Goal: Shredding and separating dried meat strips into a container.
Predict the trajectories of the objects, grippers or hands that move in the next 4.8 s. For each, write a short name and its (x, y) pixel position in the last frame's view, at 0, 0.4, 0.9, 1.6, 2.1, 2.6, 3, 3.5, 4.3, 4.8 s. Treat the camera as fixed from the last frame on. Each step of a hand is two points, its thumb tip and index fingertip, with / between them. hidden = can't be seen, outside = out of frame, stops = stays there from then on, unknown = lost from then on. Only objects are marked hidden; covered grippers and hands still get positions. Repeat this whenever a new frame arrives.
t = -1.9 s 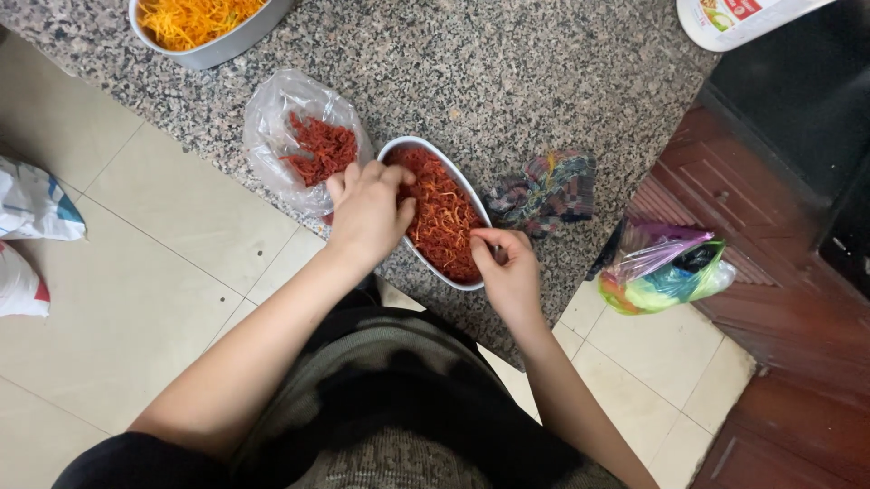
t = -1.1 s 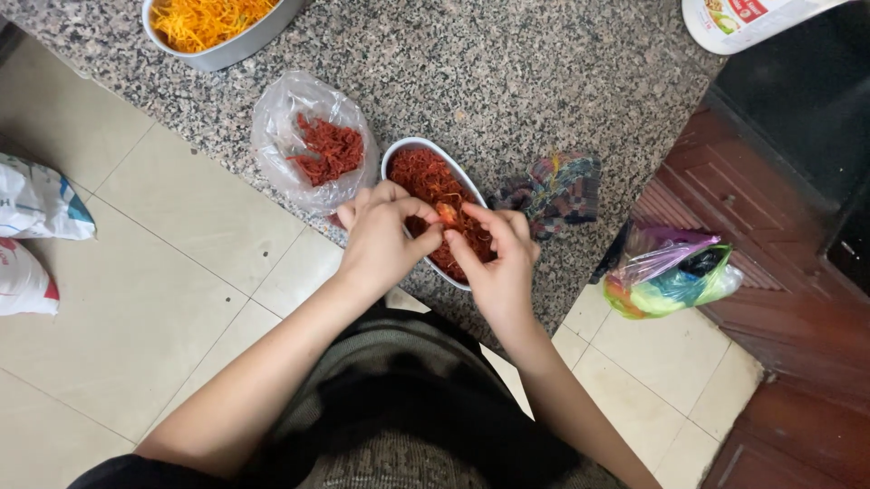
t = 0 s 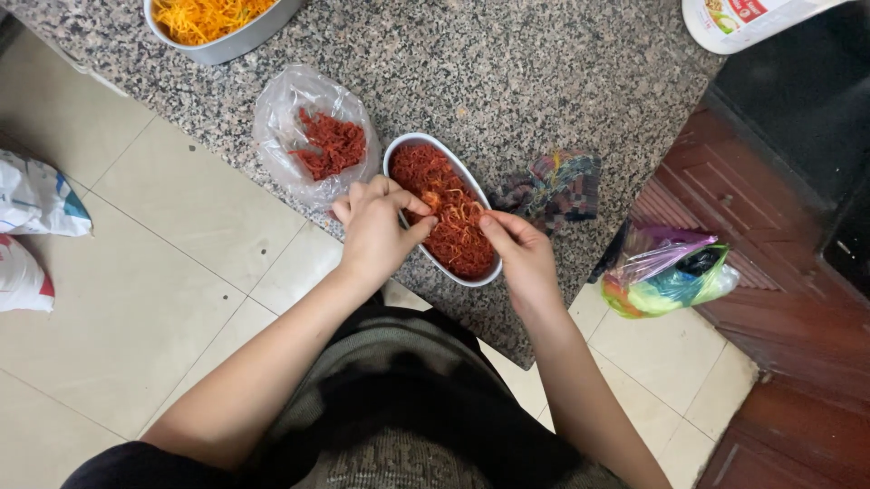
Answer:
orange-red dried meat strip: (432, 202) (465, 220) (462, 225) (463, 220) (467, 218) (473, 222) (471, 217) (469, 219) (473, 220) (462, 218)
left hand: (431, 226)/(423, 215) (459, 227)/(455, 220) (457, 236)/(451, 232) (452, 226)/(447, 224) (456, 223)/(463, 225) (464, 234)/(457, 229) (454, 230)/(454, 218) (462, 234)/(456, 226) (461, 233)/(459, 228) (448, 223)/(449, 222)
right hand: (487, 221)/(481, 214) (469, 230)/(477, 221) (463, 239)/(473, 230) (474, 233)/(475, 221) (468, 235)/(477, 225) (484, 228)/(488, 220) (487, 227)/(478, 224) (474, 230)/(473, 224) (487, 227)/(484, 224) (477, 228)/(477, 219)

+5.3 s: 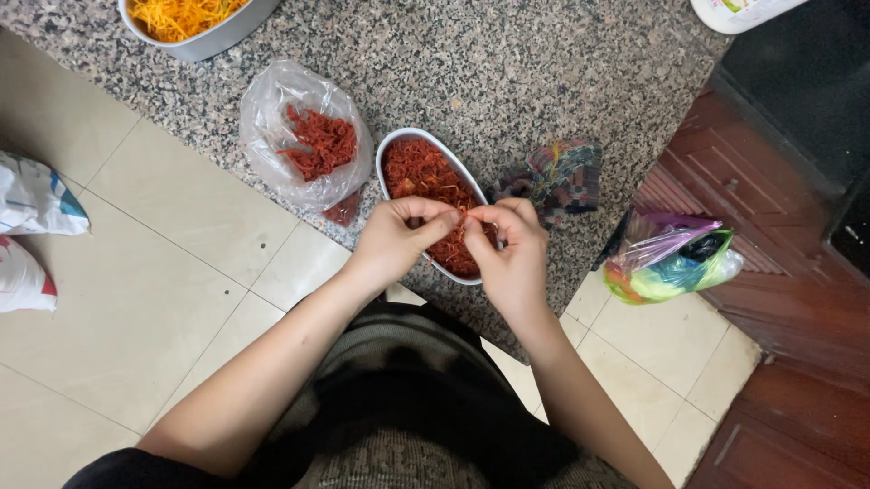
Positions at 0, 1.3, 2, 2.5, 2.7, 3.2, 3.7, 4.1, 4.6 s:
orange-red dried meat strip: (462, 213) (464, 215) (433, 198) (413, 188) (423, 189) (449, 205) (460, 210) (452, 210) (451, 204)
left hand: (451, 221)/(456, 217) (439, 217)/(439, 212) (425, 218)/(421, 200) (408, 206)/(400, 194) (419, 209)/(411, 200) (443, 228)/(435, 213) (455, 235)/(448, 220) (445, 234)/(438, 220) (441, 226)/(437, 208)
right hand: (469, 224)/(472, 216) (500, 224)/(495, 222) (485, 232)/(484, 219) (479, 236)/(476, 227) (467, 236)/(468, 225) (455, 229)/(467, 214) (477, 221)/(483, 214) (496, 207)/(502, 201) (461, 218)/(467, 204)

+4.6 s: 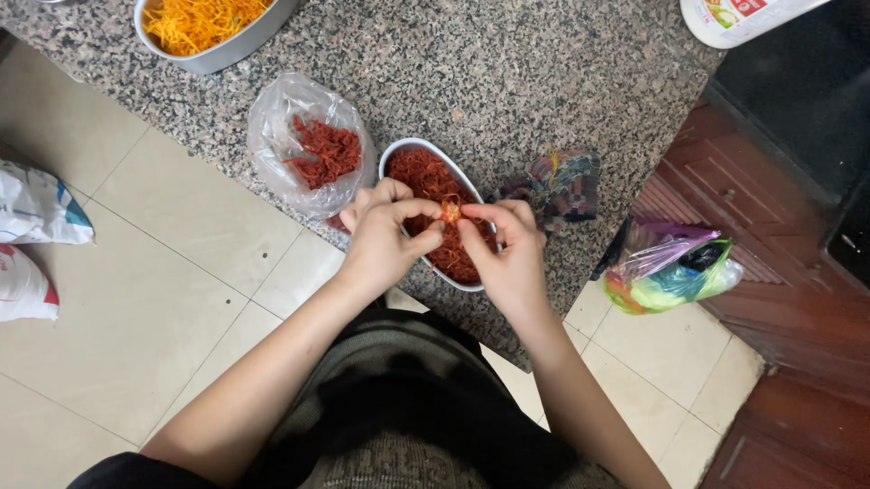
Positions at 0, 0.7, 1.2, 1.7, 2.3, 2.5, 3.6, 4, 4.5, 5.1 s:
orange-red dried meat strip: (451, 212) (456, 217) (455, 209) (467, 214) (461, 221) (463, 223) (461, 230) (465, 226) (405, 183) (434, 196)
left hand: (442, 233)/(438, 216) (448, 239)/(443, 228) (436, 223)/(427, 218) (454, 229)/(448, 222) (460, 235)/(456, 228) (458, 241)/(456, 231) (452, 252)/(447, 239) (446, 248)/(435, 238) (405, 207)/(391, 183) (430, 223)/(423, 206)
right hand: (462, 225)/(467, 211) (476, 212)/(475, 201) (484, 217)/(476, 212) (478, 222)/(481, 217) (470, 233)/(479, 223) (474, 226)/(478, 216) (474, 230)/(474, 224) (494, 223)/(492, 224) (487, 238)/(484, 229) (471, 225)/(473, 209)

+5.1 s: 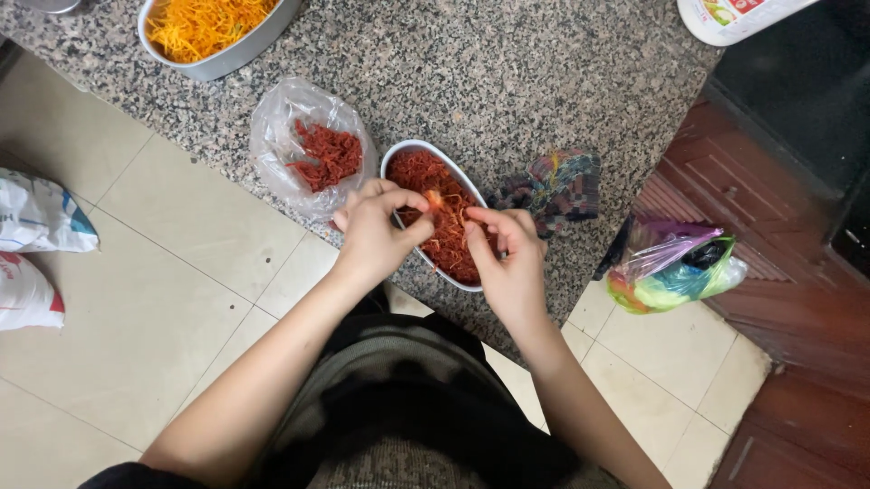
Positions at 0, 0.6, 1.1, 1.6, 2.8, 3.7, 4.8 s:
orange-red dried meat strip: (434, 198) (464, 217) (472, 208) (514, 208) (465, 223) (451, 214) (435, 208)
left hand: (430, 225)/(423, 209) (456, 243)/(449, 231) (443, 231)/(436, 219) (423, 220)/(418, 211) (456, 243)/(450, 231) (443, 245)/(439, 230) (433, 226)/(428, 219)
right hand: (470, 227)/(472, 212) (482, 221)/(485, 212) (492, 219)/(491, 217) (527, 218)/(518, 215) (511, 202)/(510, 196) (462, 224)/(462, 211) (481, 226)/(491, 222)

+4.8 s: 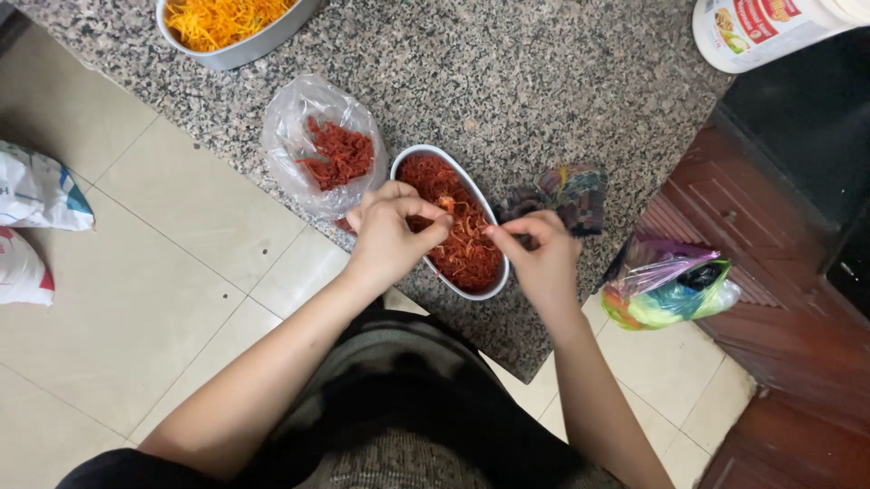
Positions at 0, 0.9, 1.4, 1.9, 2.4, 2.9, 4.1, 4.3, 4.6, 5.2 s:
orange-red dried meat strip: (450, 211) (467, 219) (455, 224) (461, 224) (472, 217) (473, 227) (480, 220) stops
left hand: (447, 229)/(442, 221) (450, 251)/(445, 234) (438, 235)/(438, 224) (440, 236)/(441, 225) (452, 234)/(446, 220) (462, 230)/(467, 234) (470, 231)/(474, 216) (471, 233)/(471, 221) (471, 241)/(466, 229) (464, 228)/(466, 217)
right hand: (494, 232)/(504, 228) (481, 227)/(485, 222) (481, 228)/(480, 206) (473, 234)/(477, 222) (489, 229)/(494, 220) (481, 238)/(485, 228) (487, 231)/(482, 226) (481, 235)/(480, 227) (480, 237)/(481, 225) (483, 237)/(489, 232)

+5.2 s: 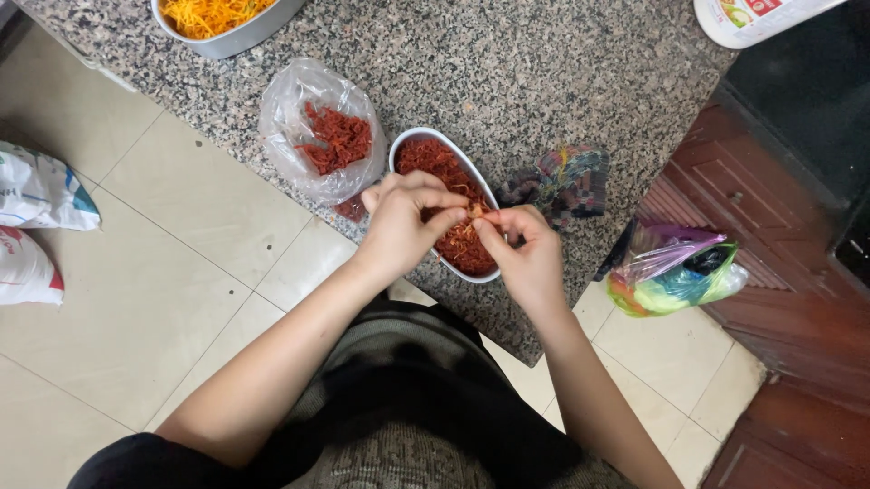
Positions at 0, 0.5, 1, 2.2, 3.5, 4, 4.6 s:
small dried meat strip: hidden (464, 265) (465, 263) (477, 224) (481, 207) stops
left hand: (461, 217)/(462, 206) (415, 212)/(418, 202) (428, 218)/(428, 206) (464, 229)/(466, 219) (472, 215)/(473, 208) (468, 211)/(471, 204) (467, 211)/(471, 204)
right hand: (480, 226)/(486, 221) (492, 236)/(492, 225) (464, 269)/(477, 272) (490, 245)/(489, 243) (487, 219)/(484, 214) (486, 216)/(480, 212) (487, 224)/(500, 231)

